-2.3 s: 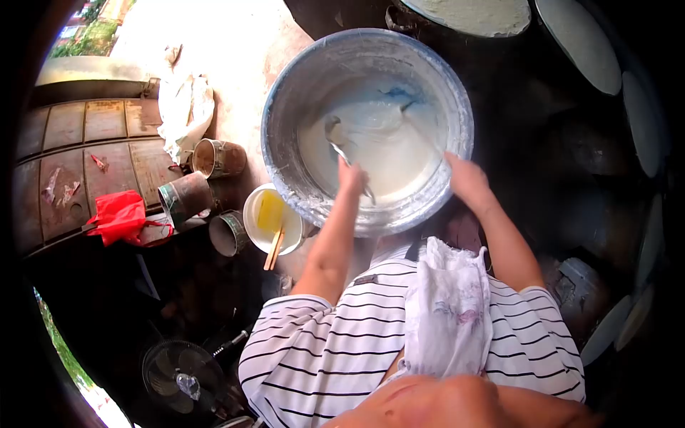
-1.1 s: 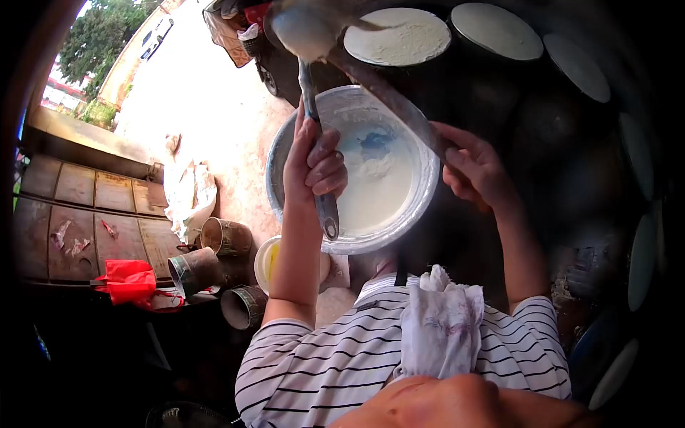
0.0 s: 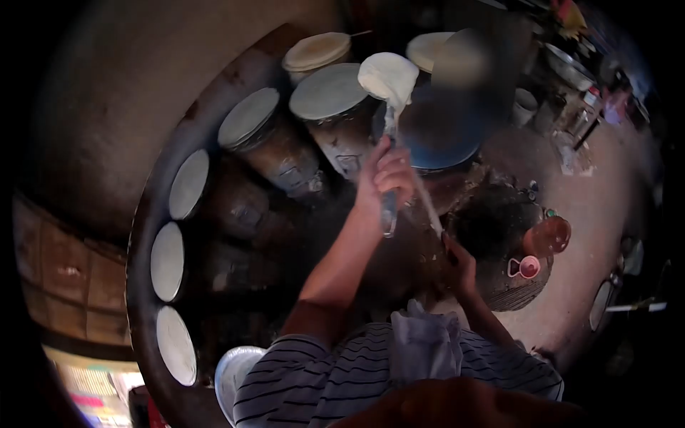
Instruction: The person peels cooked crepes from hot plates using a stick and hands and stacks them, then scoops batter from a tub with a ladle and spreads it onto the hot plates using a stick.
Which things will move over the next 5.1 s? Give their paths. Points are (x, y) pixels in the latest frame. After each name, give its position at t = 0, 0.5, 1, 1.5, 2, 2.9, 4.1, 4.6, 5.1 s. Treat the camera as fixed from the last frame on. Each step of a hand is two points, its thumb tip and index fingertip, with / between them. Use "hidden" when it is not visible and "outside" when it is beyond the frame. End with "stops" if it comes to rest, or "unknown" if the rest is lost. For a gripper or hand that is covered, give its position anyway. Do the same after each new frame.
metal ladle: (390, 128) (458, 133) (433, 104) (418, 91) (385, 96) (373, 133) (374, 138) (357, 139) (297, 100)
long flat spreading stick: (428, 205) (465, 182) (456, 145) (451, 113) (451, 118) (429, 106) (427, 115) (442, 145) (373, 143)
left hand: (385, 136)/(380, 159) (456, 133)/(460, 128) (430, 111)/(438, 101) (408, 106)/(416, 96) (377, 112)/(383, 100) (369, 153)/(369, 138) (379, 165)/(371, 151) (354, 162)/(353, 146) (294, 127)/(295, 110)
right hand: (444, 249)/(446, 235) (453, 203)/(462, 194) (430, 178)/(438, 168) (440, 145)/(444, 136) (445, 152)/(448, 142) (465, 130)/(458, 123) (460, 130)/(455, 123) (452, 184)/(452, 172) (355, 170)/(364, 167)

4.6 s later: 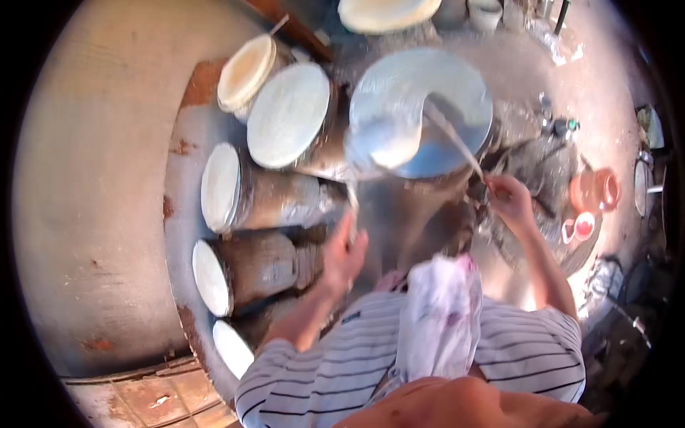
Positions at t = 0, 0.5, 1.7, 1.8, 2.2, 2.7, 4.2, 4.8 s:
metal ladle: (353, 198) (254, 198) (356, 146) (364, 135) (401, 116) (401, 108) (367, 155) (252, 427)
long flat spreading stick: (458, 144) (371, 174) (462, 170) (422, 192) (440, 135) (473, 150) (460, 155) (283, 326)
left hand: (366, 234)/(353, 207) (273, 237)/(259, 206) (365, 193)/(353, 156) (374, 181)/(362, 144) (403, 167)/(393, 129) (404, 141)/(399, 109) (358, 162)/(353, 183) outside
right hand: (489, 194)/(485, 179) (366, 214)/(374, 204) (467, 225)/(468, 213) (458, 232)/(457, 221) (465, 183)/(465, 164) (472, 215)/(476, 198) (487, 217)/(485, 203) (316, 308)/(308, 305)

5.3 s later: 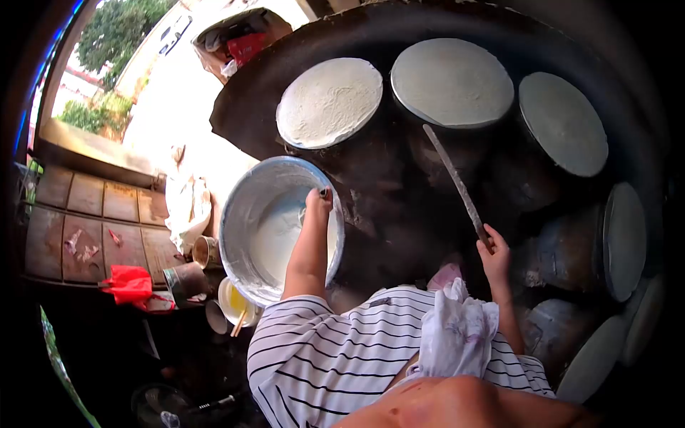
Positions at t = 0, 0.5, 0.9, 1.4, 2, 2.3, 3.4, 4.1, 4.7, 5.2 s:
long flat spreading stick: (458, 184) (457, 131) (621, 192) (623, 241) hidden hidden (609, 389) (605, 396) (591, 408) outside
thin round crepe: (625, 241) (625, 241) (625, 241) (624, 245) (643, 243) hidden (589, 369) stops
left hand: (315, 187)/(320, 188) (313, 178)/(317, 179) (361, 84)/(363, 77) (611, 215)/(621, 218) (651, 207)/(654, 206) unknown
right hand: (480, 243)/(485, 227) (488, 178)/(491, 165) (607, 247)/(618, 238) (617, 286)/(621, 282) (647, 282)/(648, 288) unknown

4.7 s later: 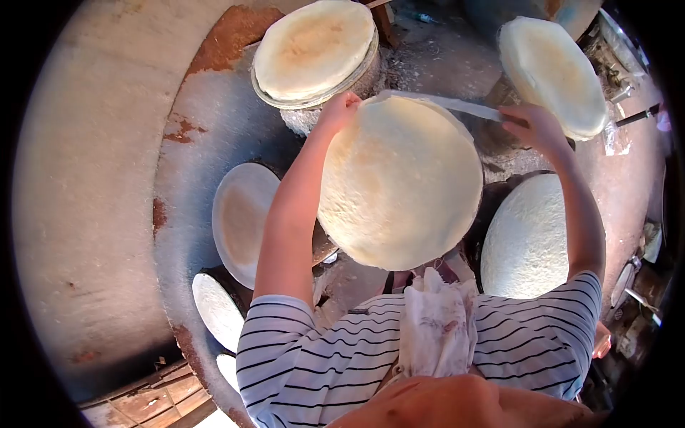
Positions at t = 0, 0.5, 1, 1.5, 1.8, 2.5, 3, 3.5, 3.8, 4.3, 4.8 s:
long flat spreading stick: (455, 105) (550, 122) (528, 309) (536, 281) (609, 269) outside outside (392, 143) (400, 206) (495, 295) (203, 318)
thin round crepe: (399, 182) (397, 181) (397, 182) (387, 228) (429, 310) (235, 42) (308, 49) (313, 54) stops
thin round crepe: hidden hidden hidden (392, 218) (430, 305) (249, 36) (310, 49) (313, 54) stops
dark wiping pad: hidden hidden hidden hidden hidden hidden hidden hidden (570, 347) (587, 345) (473, 233)
left hand: (361, 106)/(357, 103) (360, 121)/(346, 120) (349, 125)/(333, 122) (338, 194)/(312, 189) (318, 358)/(316, 352) (151, 89)/(144, 93) (261, 102)/(260, 94) (405, 230)/(410, 211) (434, 279)/(450, 271) (496, 328)/(514, 318) (316, 331)/(325, 321)
right hand: (509, 121)/(505, 106) (541, 183)/(532, 189) (482, 273)/(473, 287) (468, 260)/(459, 270) (515, 279)/(525, 282) outside (354, 38)/(357, 37) (373, 192)/(373, 174) (553, 325)/(563, 317) (587, 342)/(592, 323) (466, 220)/(473, 209)

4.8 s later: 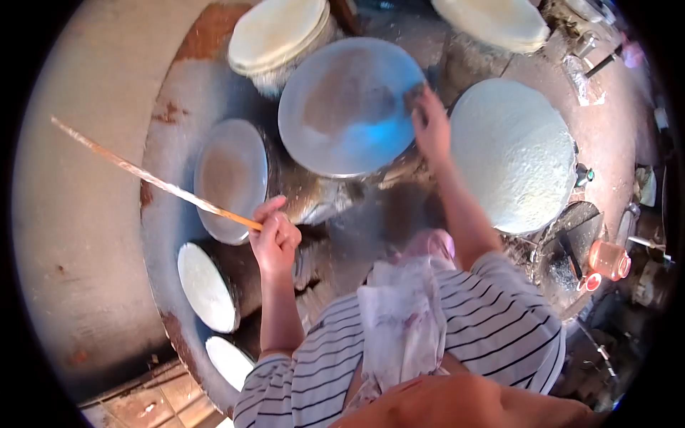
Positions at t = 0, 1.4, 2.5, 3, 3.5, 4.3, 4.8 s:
long flat spreading stick: (161, 183) (145, 276) (156, 296) (213, 260) (417, 212) (252, 395) (237, 416)
thin round crepe: hidden (294, 424) (294, 424) (294, 424) (294, 424) (293, 421) (273, 427)
dark wiping pad: (415, 101) (246, 128) (221, 213) (524, 275) hidden hidden hidden
left hand: (272, 214)/(280, 198) (228, 260)/(228, 251) (211, 287)/(208, 280) (321, 287)/(324, 277) (441, 291)/(436, 291) (306, 426)/(305, 427) outside
right hand: (416, 112)/(420, 101) (263, 128)/(260, 119) (248, 224)/(243, 221) (536, 267)/(537, 250) (420, 285)/(404, 269) (271, 386)/(272, 384) (257, 412)/(257, 409)

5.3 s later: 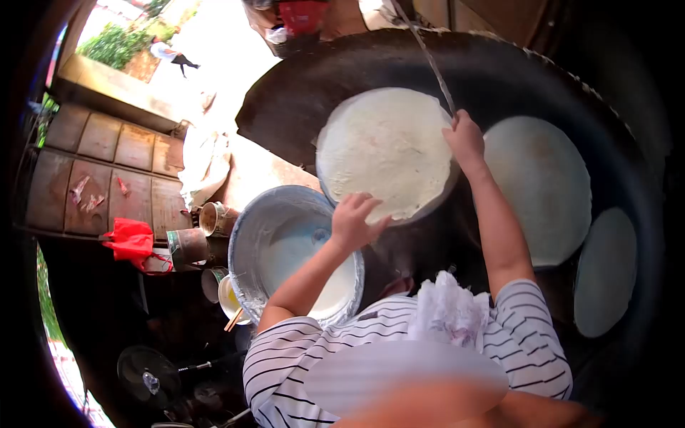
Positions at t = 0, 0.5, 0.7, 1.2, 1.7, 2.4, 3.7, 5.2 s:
long flat spreading stick: (430, 64) (506, 77) (631, 175) (583, 122) (618, 148) (607, 204) (620, 185) hidden
thin round crepe: (385, 155) (403, 142) (529, 176) (523, 197) (550, 201) (542, 194) (584, 137) hidden
thin round crepe: (537, 189) (537, 189) (541, 191) (552, 196) (563, 202) (541, 193) (613, 151) hidden
left hand: (384, 213)/(380, 203) (350, 90)/(338, 77) (489, 108)/(486, 112) (519, 119)/(514, 114) (565, 150)/(559, 149) (528, 253)/(536, 247) (609, 159)/(615, 154) unknown
right hand: (445, 124)/(456, 123) (494, 134)/(509, 137) (600, 200)/(607, 212) (587, 180)/(593, 181) (612, 213)/(615, 213) (594, 241)/(598, 248) (605, 235)/(600, 238) unknown

